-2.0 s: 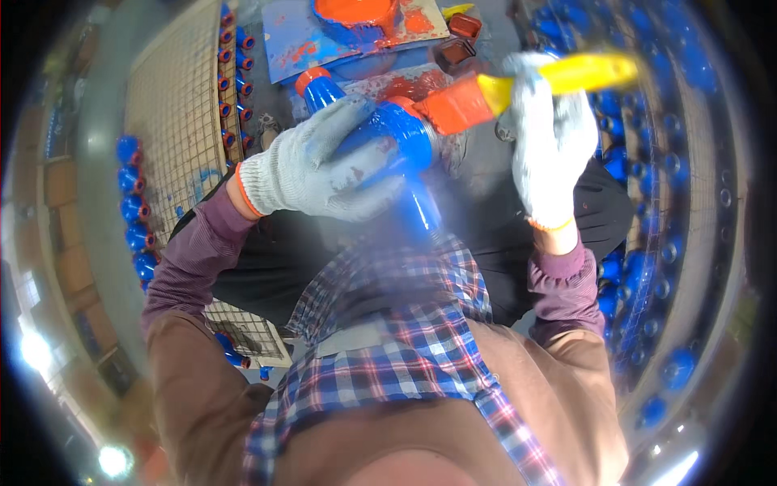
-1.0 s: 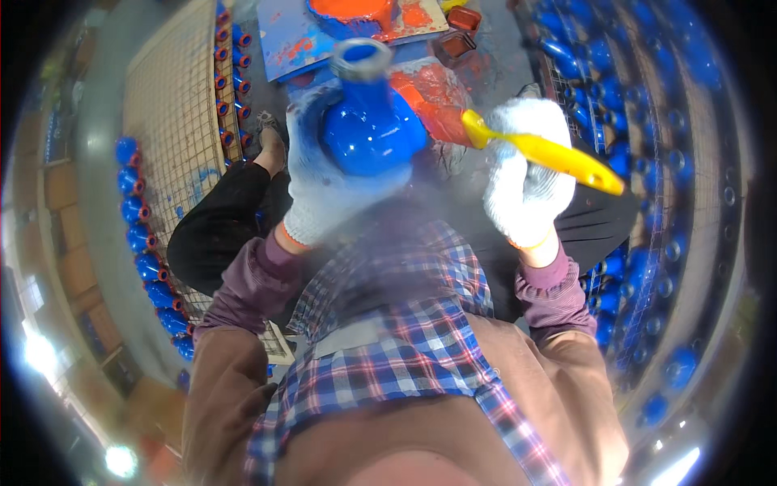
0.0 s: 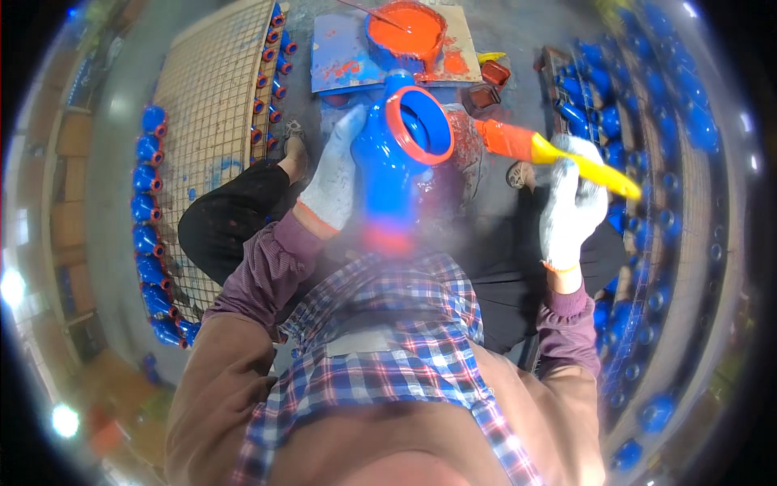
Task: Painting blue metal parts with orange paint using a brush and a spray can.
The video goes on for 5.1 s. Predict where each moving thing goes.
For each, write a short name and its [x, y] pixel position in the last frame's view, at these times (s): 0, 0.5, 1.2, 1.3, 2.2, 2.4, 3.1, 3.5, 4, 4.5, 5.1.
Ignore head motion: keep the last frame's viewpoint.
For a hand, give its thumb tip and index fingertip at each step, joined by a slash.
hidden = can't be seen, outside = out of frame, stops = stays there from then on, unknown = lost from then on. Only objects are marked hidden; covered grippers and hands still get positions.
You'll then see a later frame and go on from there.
yellow-handled paintbrush: [552, 153] [544, 106] [491, 103] [494, 122] [487, 131] [512, 145] [539, 118] [532, 149] [577, 190] [575, 176] [509, 86]
blue metal valve body: [396, 152] [414, 164] [415, 183] [416, 181] [383, 155] [397, 160] [418, 184] [404, 174] [424, 148] [332, 76] [135, 96]
left hand: [361, 113]/[407, 113] [414, 189]/[415, 123] [391, 197]/[418, 141] [396, 203]/[412, 144] [386, 154]/[432, 153] [374, 145]/[430, 144] [357, 138]/[419, 154] [388, 151]/[444, 154] [409, 206]/[392, 60] [304, 46]/[340, 32] [145, 80]/[182, 48]
right hand: [561, 161]/[562, 142] [548, 102]/[548, 88] [481, 109]/[492, 110] [485, 125]/[495, 121] [496, 145]/[496, 127] [515, 157]/[518, 140] [529, 134]/[545, 105] [532, 159]/[544, 145] [579, 198]/[586, 187] [577, 183]/[582, 168] [512, 95]/[516, 79]

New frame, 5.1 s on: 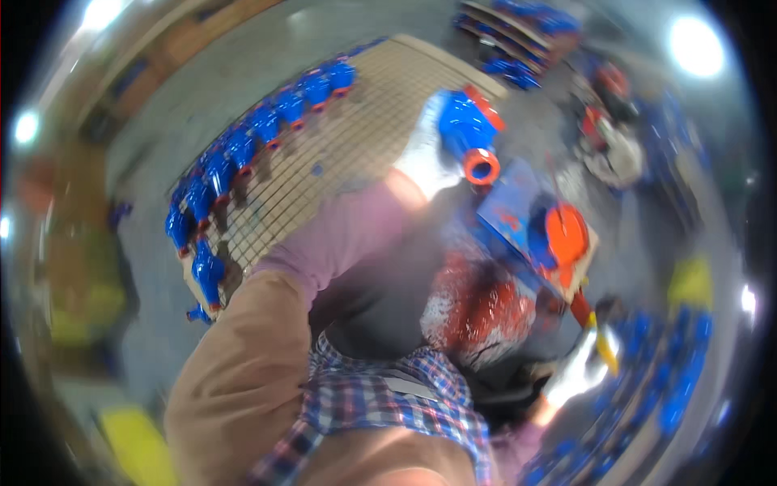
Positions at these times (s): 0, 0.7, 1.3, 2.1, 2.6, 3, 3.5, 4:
yellow-handled paintbrush: [595, 328] [585, 285] [638, 384] outside outside [617, 338] [558, 372] [567, 373]
blue metal valve body: [470, 130] [234, 233] hidden hidden hidden [238, 244] stops
blue metal valve body: outside outside outside outside [600, 458] [539, 352] [498, 312] [488, 316]
left hand: [438, 93]/[473, 106] [251, 231]/[223, 222] [309, 203]/[299, 178] [449, 167]/[440, 148] [576, 286]/[591, 275] [551, 295]/[559, 335] [491, 266]/[519, 309] [490, 302]/[503, 318]
right hand: [592, 333]/[601, 327] [575, 277]/[579, 271] [615, 385]/[638, 368] outside outside [611, 342]/[611, 334] [578, 389]/[568, 366] [582, 382]/[573, 369]

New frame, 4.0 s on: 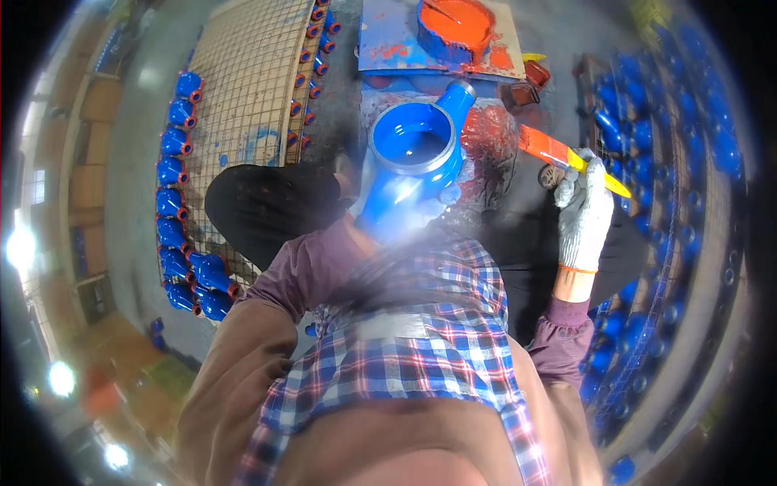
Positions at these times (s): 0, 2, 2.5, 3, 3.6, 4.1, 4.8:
yellow-handled paintbrush: [575, 160] [465, 159] [492, 159] [499, 162] [489, 155] [465, 171] [461, 170]
blue metal valve body: [413, 156] [434, 125] [456, 125] [462, 132] [455, 125] [437, 134] [440, 136]
spray can: hidden [554, 272] [615, 280] [466, 220] [510, 252] [504, 238] [500, 223]
left hand: [398, 141]/[448, 145] [418, 136]/[449, 126] [438, 122]/[473, 118] [421, 111]/[489, 126] [410, 96]/[481, 103] [395, 97]/[457, 108] [379, 101]/[449, 103]
right hand: [600, 162]/[580, 152] [545, 265]/[573, 270] [621, 293]/[678, 300] [451, 252]/[472, 193] [495, 269]/[532, 214] [492, 254]/[530, 190] [491, 223]/[524, 159]

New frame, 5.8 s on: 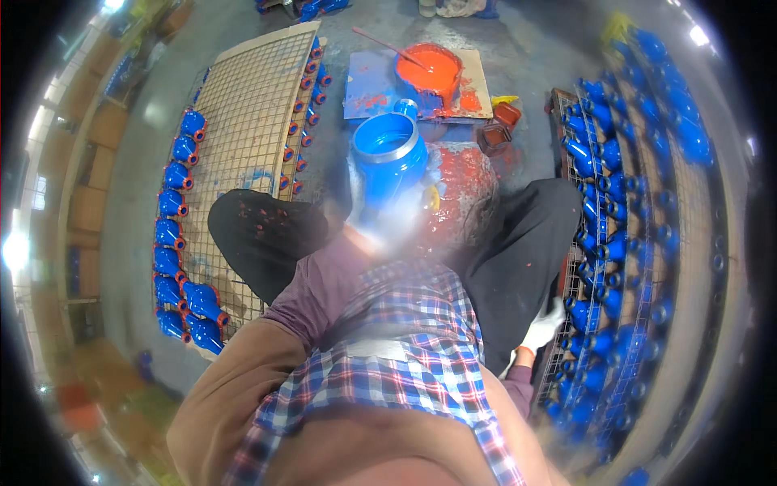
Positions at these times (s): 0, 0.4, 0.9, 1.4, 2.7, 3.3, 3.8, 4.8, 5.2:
yellow-handled paintbrush: [433, 197] [449, 212] [530, 157] [459, 76] [502, 180] [495, 170] [513, 176] [455, 70] [490, 82]
blue metal valve body: [388, 152] [398, 167] [382, 155] [363, 159] [411, 180] [398, 204] [406, 179] [387, 163] [406, 150]
left hand: [374, 153]/[417, 147] [398, 164]/[437, 159] [335, 128]/[395, 137] [347, 144]/[363, 143] [394, 203]/[406, 160] [383, 181]/[415, 192] [376, 163]/[422, 165] [374, 142]/[394, 147] [395, 174]/[404, 130]
right hand: [543, 302]/[560, 298] [448, 222]/[459, 197] [525, 154]/[532, 144] [453, 73]/[466, 71] [488, 182]/[490, 170] [497, 182]/[499, 170] [514, 189]/[519, 173] [448, 67]/[464, 74] [490, 75]/[490, 82]

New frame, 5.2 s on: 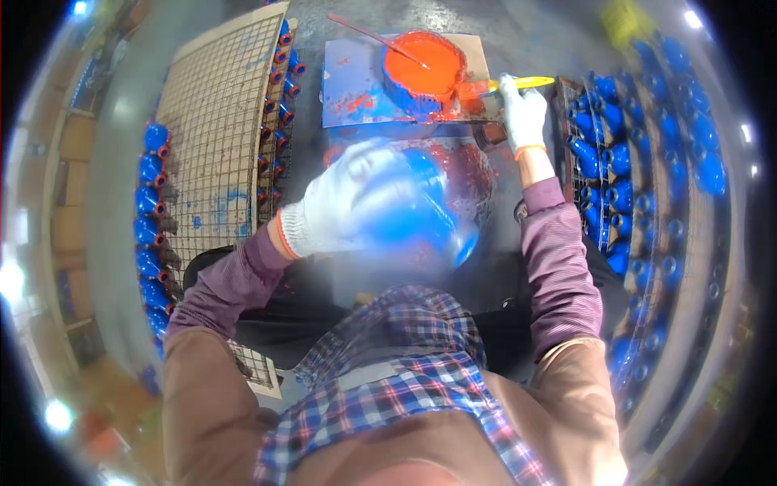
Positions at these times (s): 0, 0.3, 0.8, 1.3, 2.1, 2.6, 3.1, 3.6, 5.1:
yellow-handled paintbrush: [500, 85] [496, 123] [536, 166] [518, 242] [554, 127] [511, 136] [534, 199] [513, 178] [539, 246]
blue metal valve body: [410, 204] [424, 202] [436, 212] [425, 201] [426, 201] [442, 214] [419, 253] [401, 216] [413, 231]
left hand: [396, 225]/[410, 187] [404, 237]/[436, 265] [413, 236]/[448, 240] [434, 202]/[420, 169] [437, 214]/[431, 169] [412, 235]/[442, 187] [413, 216]/[435, 215] [382, 241]/[434, 234] [422, 246]/[417, 185]
right hand: [502, 78]/[500, 83] [509, 107]/[500, 124] [534, 166]/[531, 151] [511, 247]/[521, 233] [561, 128]/[560, 118] [507, 139]/[511, 132] [535, 207]/[538, 191] [521, 194]/[525, 172] [532, 249]/[544, 241]

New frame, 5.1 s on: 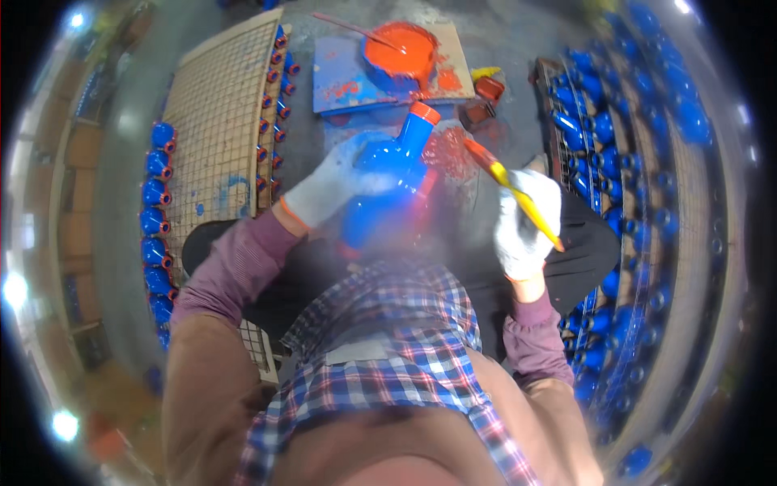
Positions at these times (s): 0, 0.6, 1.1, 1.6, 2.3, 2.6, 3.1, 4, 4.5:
yellow-handled paintbrush: [510, 185] [563, 127] [465, 62] [443, 69] [715, 336] outside [629, 485] [650, 477] hidden
blue metal valve body: [388, 182] [226, 82] [138, 173] [199, 267] hidden hidden hidden hidden hidden
blue metal valve body: [635, 460] [635, 460] [635, 460] [635, 460] [635, 460] [641, 459] [639, 459] [640, 459] [676, 412]
left hand: [395, 191]/[392, 144] [243, 108]/[202, 63] [112, 196]/[128, 156] [200, 256]/[185, 267] [234, 144]/[231, 140] [265, 120]/[259, 111] [262, 117]/[251, 101] [254, 94]/[227, 80] [338, 62]/[331, 40]
right hand: [504, 189]/[512, 177] [564, 136]/[572, 119] [468, 70]/[459, 48] [441, 75]/[426, 52] [697, 331]/[710, 317] [637, 464]/[633, 480] [634, 460]/[637, 470] [652, 466]/[657, 470] unknown

